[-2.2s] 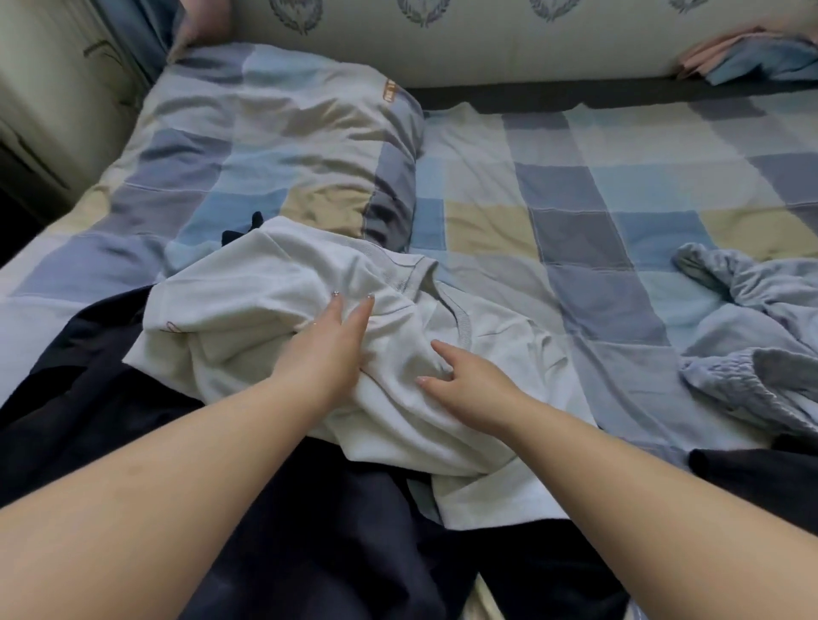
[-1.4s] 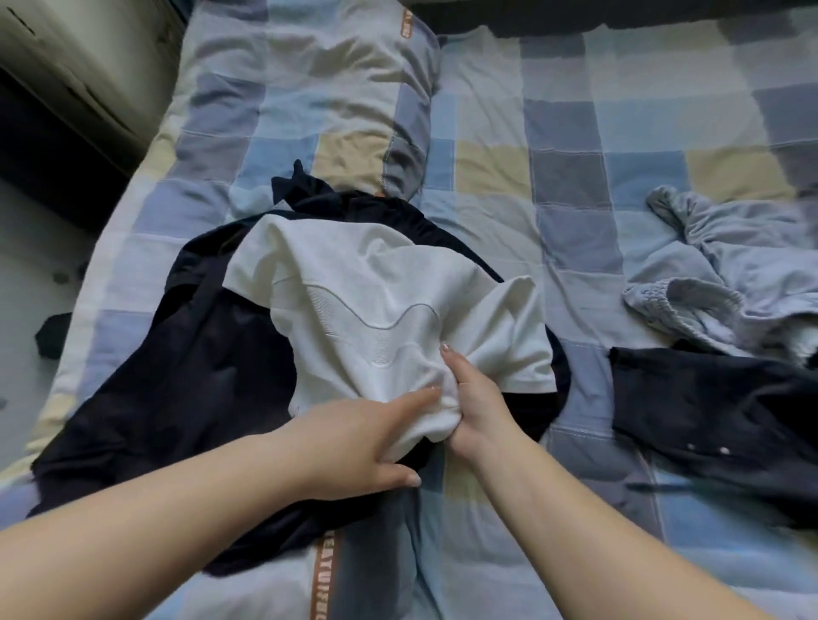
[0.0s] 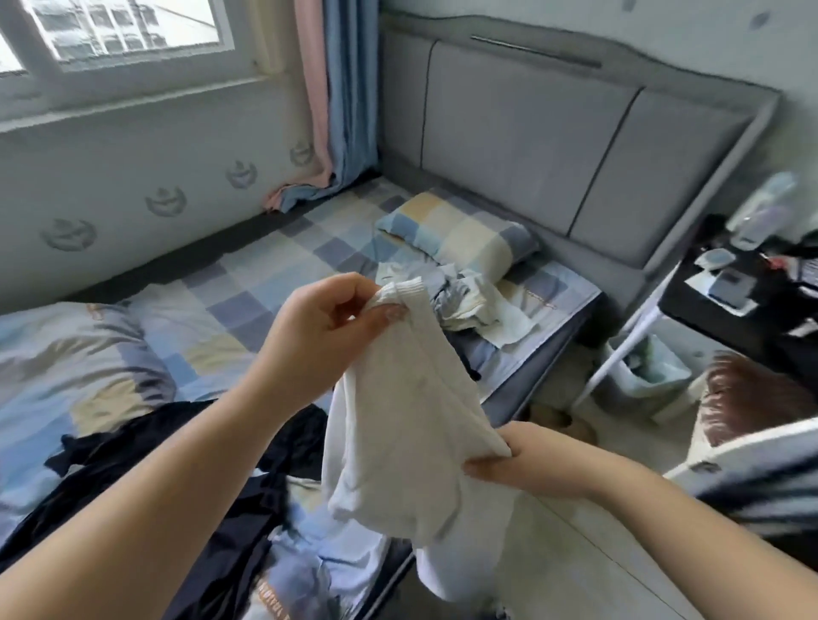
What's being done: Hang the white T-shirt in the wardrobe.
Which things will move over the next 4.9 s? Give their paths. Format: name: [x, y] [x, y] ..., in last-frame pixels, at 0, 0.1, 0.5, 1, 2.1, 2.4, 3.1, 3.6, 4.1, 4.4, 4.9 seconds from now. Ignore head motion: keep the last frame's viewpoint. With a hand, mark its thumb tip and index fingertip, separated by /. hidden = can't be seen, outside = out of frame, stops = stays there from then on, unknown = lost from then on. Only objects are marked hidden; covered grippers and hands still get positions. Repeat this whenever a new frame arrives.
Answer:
white T-shirt with red lettering: [415, 441] [455, 448] [663, 552] outside hidden hidden hidden hidden hidden hidden hidden
left hand: [403, 306]/[396, 318] [453, 318]/[437, 328] [691, 380]/[729, 366] outside unknown
right hand: [459, 467]/[463, 476] [520, 489]/[525, 503] outside outside unknown

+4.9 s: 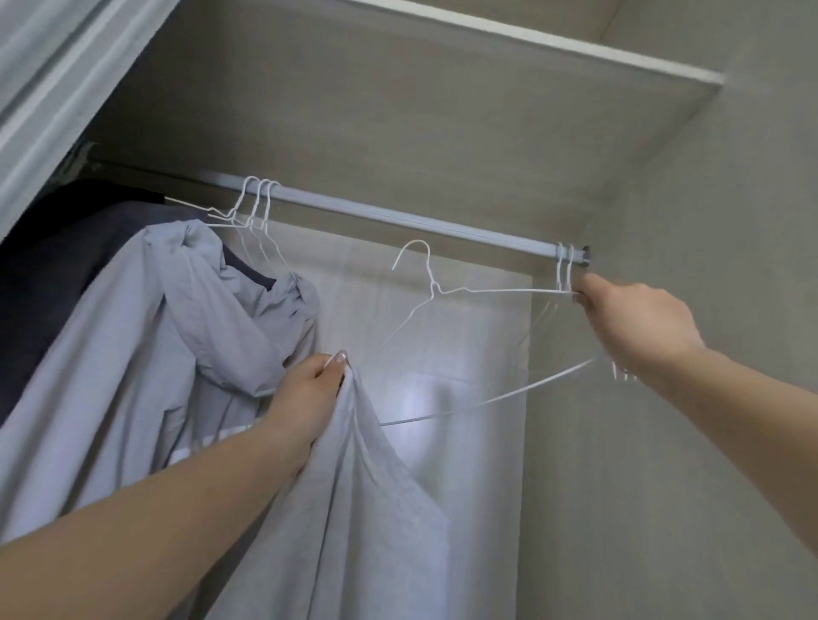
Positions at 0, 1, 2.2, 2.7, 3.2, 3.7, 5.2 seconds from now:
white T-shirt with red lettering: [351, 524] outside outside outside outside outside [314, 439]
white wire hanger: [454, 332] [365, 450] [342, 547] [422, 521] [383, 600] [394, 540] [351, 251]
left hand: [338, 348]/[343, 378] [340, 395]/[335, 427] [332, 485]/[279, 513] [278, 497]/[230, 515] [317, 465]/[313, 492] [315, 530]/[282, 568] [340, 309]/[352, 300]
right hand: [586, 290]/[589, 291] [499, 442]/[488, 421] [405, 616]/[446, 600] [488, 613]/[497, 569] outside [472, 581]/[464, 577] [331, 270]/[332, 281]

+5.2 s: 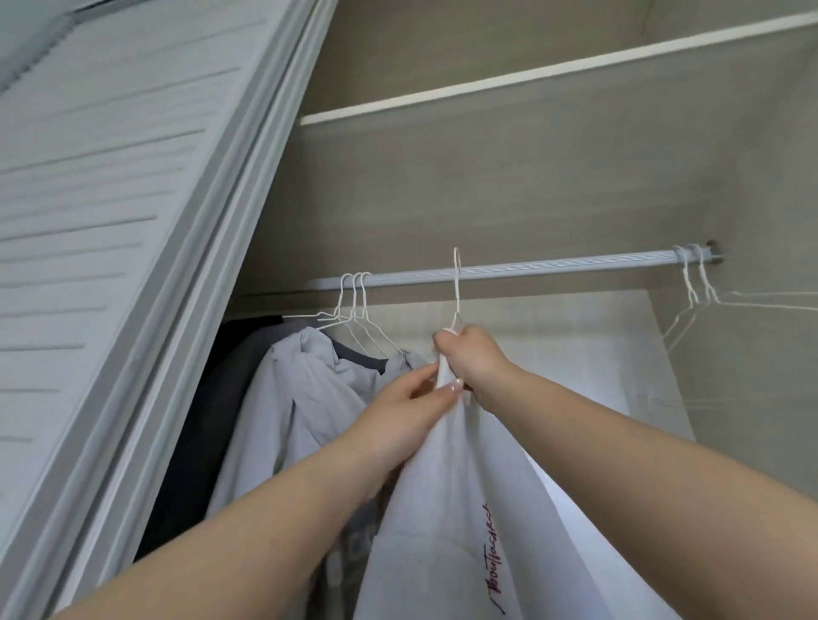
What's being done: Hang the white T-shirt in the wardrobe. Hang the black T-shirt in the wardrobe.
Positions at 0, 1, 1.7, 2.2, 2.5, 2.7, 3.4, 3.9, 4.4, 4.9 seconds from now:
white T-shirt with red lettering: [467, 524] [340, 450] [377, 603] stops
white wire hanger: [456, 320] [357, 316] [386, 314] stops
left hand: [463, 381]/[470, 369] [311, 381]/[340, 354] [257, 484]/[255, 417] unknown
right hand: [437, 341]/[442, 352] [335, 323]/[343, 338] [292, 466]/[293, 426] unknown

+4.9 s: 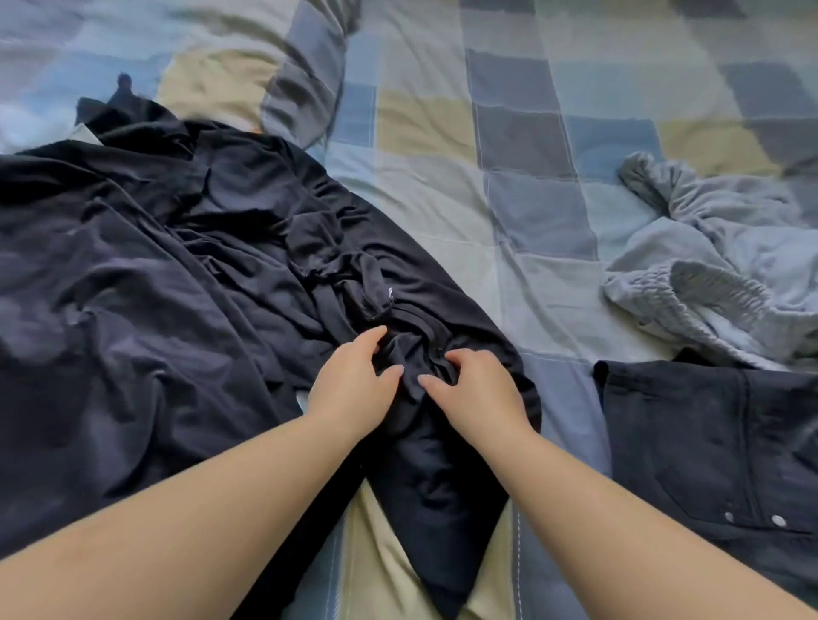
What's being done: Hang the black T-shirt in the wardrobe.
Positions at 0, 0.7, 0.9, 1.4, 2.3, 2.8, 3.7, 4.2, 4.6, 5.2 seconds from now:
black T-shirt: [403, 352] [459, 389] [513, 307] hidden hidden hidden hidden hidden hidden hidden
left hand: [401, 361]/[383, 318] [429, 273]/[451, 267] [436, 132]/[496, 106] unknown
right hand: [423, 369]/[447, 343] [581, 336]/[640, 363] outside unknown

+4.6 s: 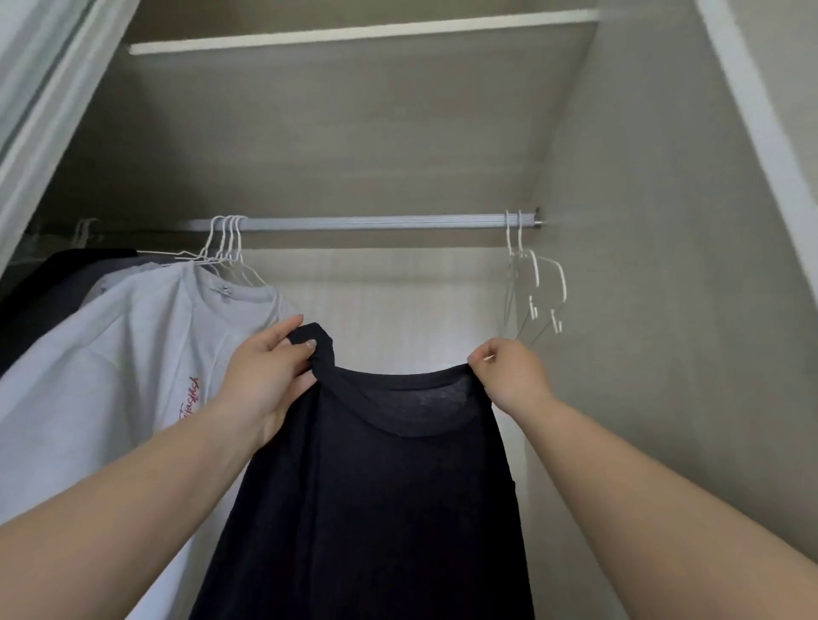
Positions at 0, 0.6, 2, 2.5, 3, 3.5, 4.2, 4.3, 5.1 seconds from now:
black T-shirt: [390, 505] [350, 431] [167, 618] [242, 606] outside outside outside outside outside
white wire hanger: [516, 275] [504, 279] [360, 413] [325, 441] [320, 491] [330, 491] [300, 528] [308, 533] [335, 523]
left hand: [313, 345]/[304, 315] [369, 321]/[366, 294] [236, 445]/[263, 441] [303, 422]/[301, 438] [304, 438]/[299, 446] [308, 431]/[307, 432] [295, 485]/[297, 465] [306, 489]/[310, 468] [319, 501]/[302, 511]
right hand: [478, 356]/[468, 362] [531, 265]/[521, 259] [457, 387]/[458, 384] [414, 415]/[420, 415] [399, 476]/[391, 455] outside [389, 601]/[410, 581] [380, 596]/[401, 581] [371, 558]/[353, 556]

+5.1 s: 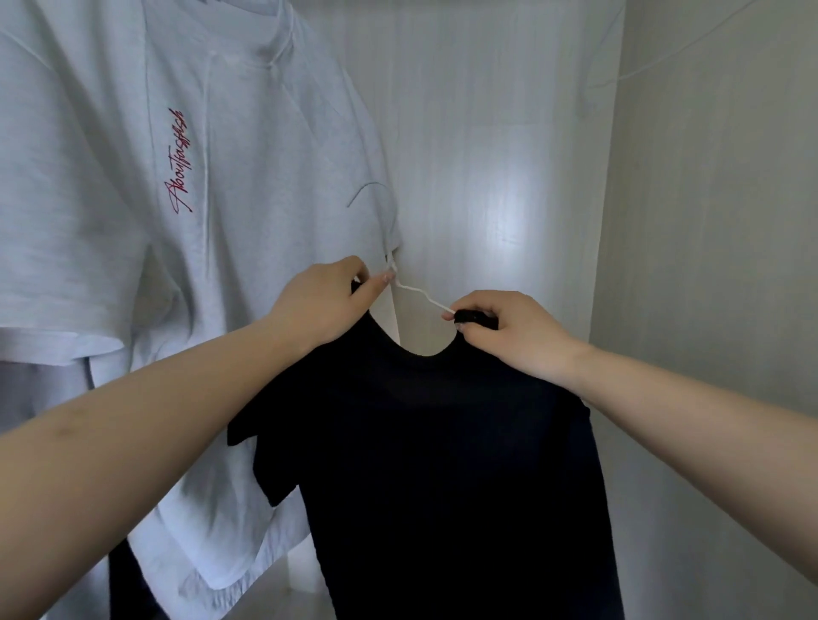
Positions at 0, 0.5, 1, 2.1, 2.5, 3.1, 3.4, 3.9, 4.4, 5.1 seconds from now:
black T-shirt: [441, 479] [447, 470] [433, 454] [429, 444] [437, 405] [455, 269] [379, 194] [248, 111] [204, 130] [279, 204]
white wire hanger: [409, 291] [414, 291] [438, 281] [420, 266] [396, 225] [431, 34] outside outside outside outside
left hand: [388, 269]/[366, 285] [377, 305]/[319, 347] [351, 296]/[344, 291] [361, 287]/[372, 291] [336, 255]/[358, 245] [433, 100]/[451, 106] outside/[377, 1] outside outside outside
right hand: [457, 323]/[439, 320] [474, 317]/[470, 322] [504, 329]/[497, 326] [498, 297]/[496, 274] [524, 268]/[517, 277] [420, 53]/[412, 92] outside outside outside outside

